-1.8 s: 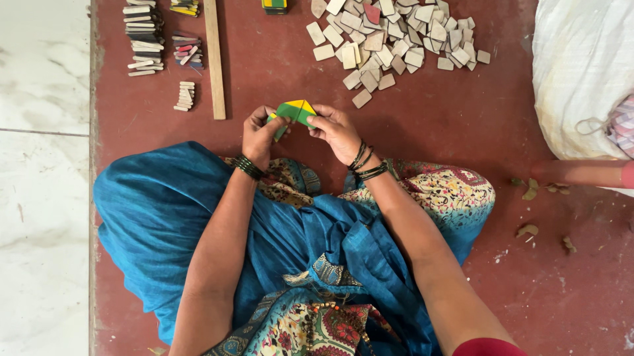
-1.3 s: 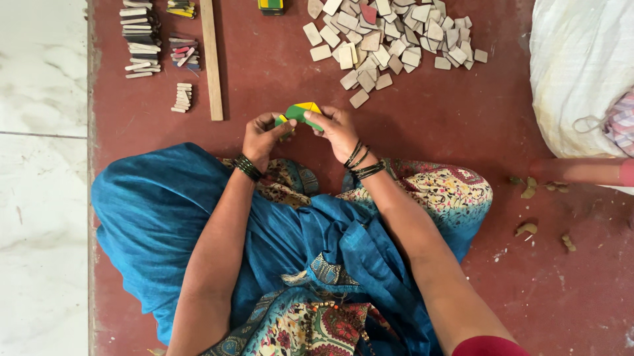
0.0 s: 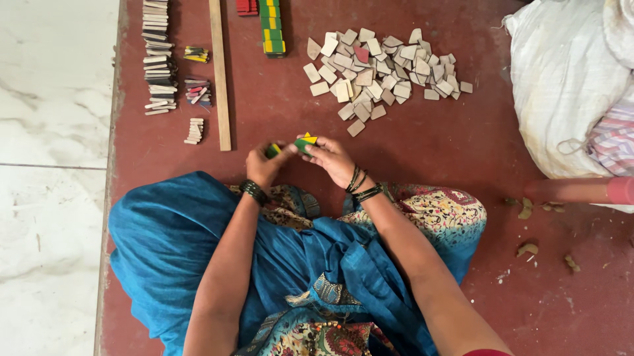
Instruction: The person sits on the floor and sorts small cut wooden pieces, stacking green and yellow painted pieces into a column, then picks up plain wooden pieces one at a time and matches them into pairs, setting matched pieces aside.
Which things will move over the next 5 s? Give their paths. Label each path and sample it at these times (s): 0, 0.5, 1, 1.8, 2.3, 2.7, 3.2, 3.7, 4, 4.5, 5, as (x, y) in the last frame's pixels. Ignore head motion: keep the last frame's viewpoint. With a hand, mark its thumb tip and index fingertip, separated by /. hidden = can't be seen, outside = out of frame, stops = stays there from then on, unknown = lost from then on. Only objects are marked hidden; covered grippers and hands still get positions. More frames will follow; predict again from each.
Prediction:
left hand: (290, 148)/(285, 148) (291, 148)/(289, 146) (292, 150)/(286, 145) (298, 152)/(292, 147) (302, 158)/(298, 145) (264, 138)/(285, 125) (279, 142)/(276, 130) (290, 144)/(286, 135) (295, 144)/(285, 143) (292, 152)/(290, 131) (287, 148)/(288, 133)
right hand: (309, 147)/(300, 141) (310, 145)/(310, 136) (313, 140)/(311, 134) (302, 147)/(308, 143) (304, 153)/(303, 131) (304, 150)/(305, 131) (319, 139)/(307, 124) (307, 154)/(300, 133) (303, 158)/(297, 130) (303, 153)/(302, 126) (306, 145)/(300, 133)

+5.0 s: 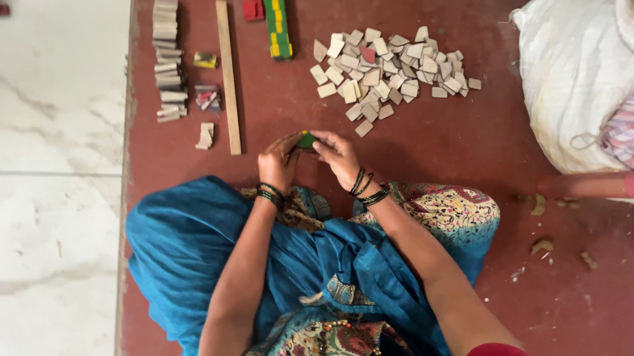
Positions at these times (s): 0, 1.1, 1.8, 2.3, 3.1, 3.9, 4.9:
stack of green and yellow pointed pieces: (306, 140) (274, 31) (281, 34) stops
stack of green and yellow striped pieces: hidden hidden hidden hidden hidden (300, 165) (323, 168)
pile of plain wooden pieces: (389, 71) (389, 71) (376, 80) (374, 92) (383, 88) stops
left hand: (298, 149)/(298, 134) (292, 136)/(288, 126) (292, 145)/(286, 135) (301, 156)/(301, 144) (329, 157)/(333, 138) (301, 166)/(301, 154) (331, 179)/(320, 157)
right hand: (316, 146)/(310, 134) (277, 23)/(280, 22) (327, 103)/(325, 80) (370, 158)/(358, 135) (347, 147)/(356, 119) (341, 143)/(345, 140) (368, 145)/(361, 127)

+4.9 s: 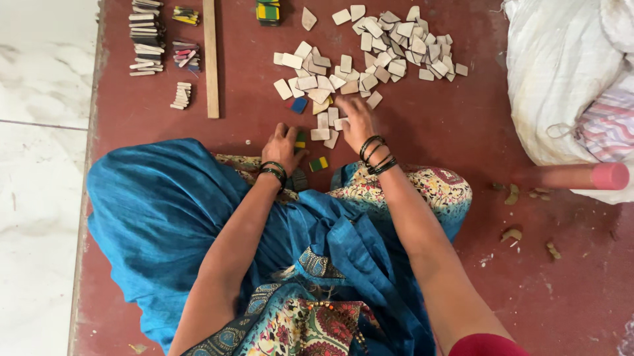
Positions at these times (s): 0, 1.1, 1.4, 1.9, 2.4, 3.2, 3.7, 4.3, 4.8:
stack of green and yellow striped pieces: (299, 140) (282, 131) (285, 129) (288, 126) (260, 116) (260, 37) (269, 34) stops
left hand: (306, 152)/(296, 128) (262, 110)/(284, 116) (277, 119)/(288, 111) (277, 115)/(287, 110) (242, 107)/(253, 95) (241, 89)/(243, 82) (253, 100)/(252, 90) (257, 118)/(259, 109) (316, 98)/(325, 76)
right hand: (344, 119)/(339, 99) (312, 124)/(310, 111) (295, 134)/(291, 117) (290, 131)/(290, 115) (263, 132)/(265, 106) (256, 28)/(267, 20) (288, 29)/(290, 15) (350, 143)/(361, 107) (330, 127)/(340, 90)

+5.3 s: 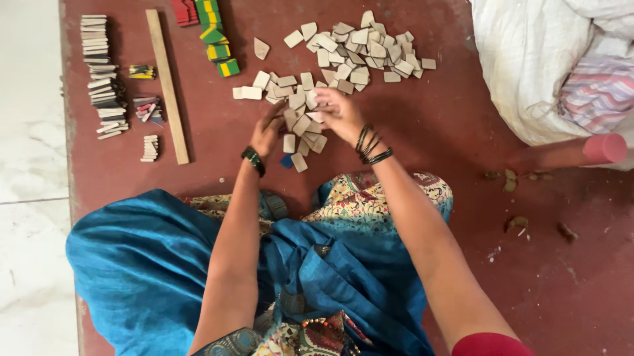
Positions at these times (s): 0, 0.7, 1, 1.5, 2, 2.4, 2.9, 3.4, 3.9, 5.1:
green piece with yellow tip: hidden hidden (300, 133) (308, 130) (279, 138) (232, 142) (229, 97) (221, 35) (219, 28) (213, 38)
left hand: (285, 112)/(288, 93) (272, 132)/(274, 119) (274, 128)/(284, 120) (281, 143)/(280, 133) (271, 144)/(270, 133) (224, 148)/(217, 144) (224, 129)/(214, 117) (231, 129)/(224, 121) (230, 128)/(226, 120) (234, 133)/(229, 126)
right hand: (319, 117)/(315, 93) (318, 138)/(317, 110) (310, 130)/(299, 117) (307, 135)/(313, 119) (295, 137)/(287, 128) (243, 146)/(238, 141) (227, 111)/(229, 91) (222, 50)/(222, 24) (220, 43)/(222, 22) (230, 48)/(217, 20)

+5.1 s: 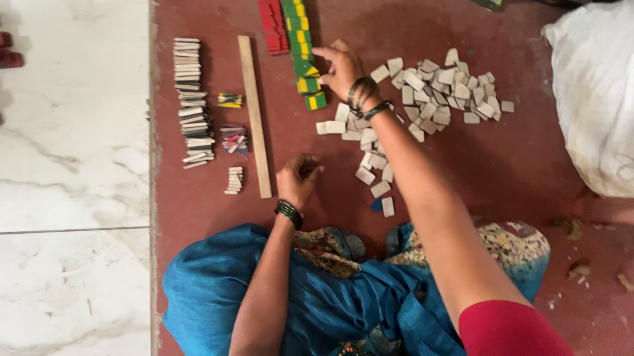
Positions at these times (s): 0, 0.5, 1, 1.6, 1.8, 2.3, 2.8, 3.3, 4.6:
pile of plain wooden pieces: (414, 110) (414, 110) (403, 112) (397, 107) (386, 110) (388, 132) (388, 133) (384, 129) (391, 125)
left hand: (320, 168)/(315, 160) (320, 181)/(318, 171) (358, 216)/(348, 169) (380, 179)/(366, 137) (375, 172)/(368, 138) (370, 179)/(358, 150) (375, 222)/(371, 187) (370, 218)/(364, 190) (379, 214)/(376, 187)
right hand: (321, 80)/(315, 53) (399, 164)/(401, 143) (479, 104)/(492, 92) (444, 90)/(451, 81) (412, 115)/(418, 101) (427, 155)/(421, 138) (401, 216)/(399, 194) (433, 172)/(426, 152) (392, 186)/(386, 177)

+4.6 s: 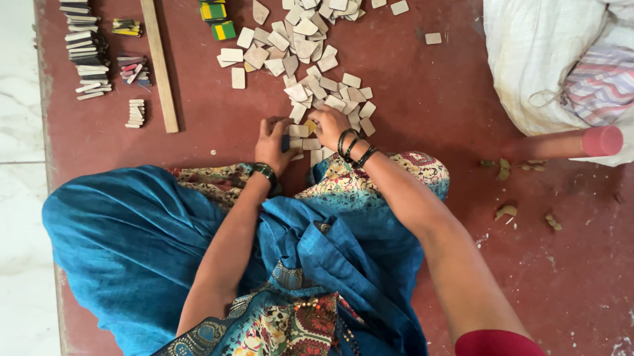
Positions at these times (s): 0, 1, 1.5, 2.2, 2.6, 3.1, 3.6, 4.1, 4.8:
blue wooden piece: (285, 143) (275, 133) (257, 122) (229, 112) (234, 107) (234, 109) (231, 115) (225, 118) (240, 133)
green piece with yellow stripes: (311, 126) (310, 121) (319, 103) (263, 59) (214, 10) (206, 10) stops
left hand: (297, 152)/(290, 122) (267, 118)/(272, 111) (248, 136)/(248, 99) (221, 120)/(215, 98) (222, 113)/(219, 90) (221, 114)/(219, 93) (224, 116)/(221, 101) (219, 119)/(218, 106) (237, 133)/(236, 119)
right hand: (317, 128)/(310, 117) (307, 132)/(306, 109) (331, 100)/(323, 94) (279, 61)/(278, 49) (224, 5)/outside (233, 10)/outside (260, 78)/(252, 52) (316, 150)/(294, 125) (313, 124)/(296, 100)

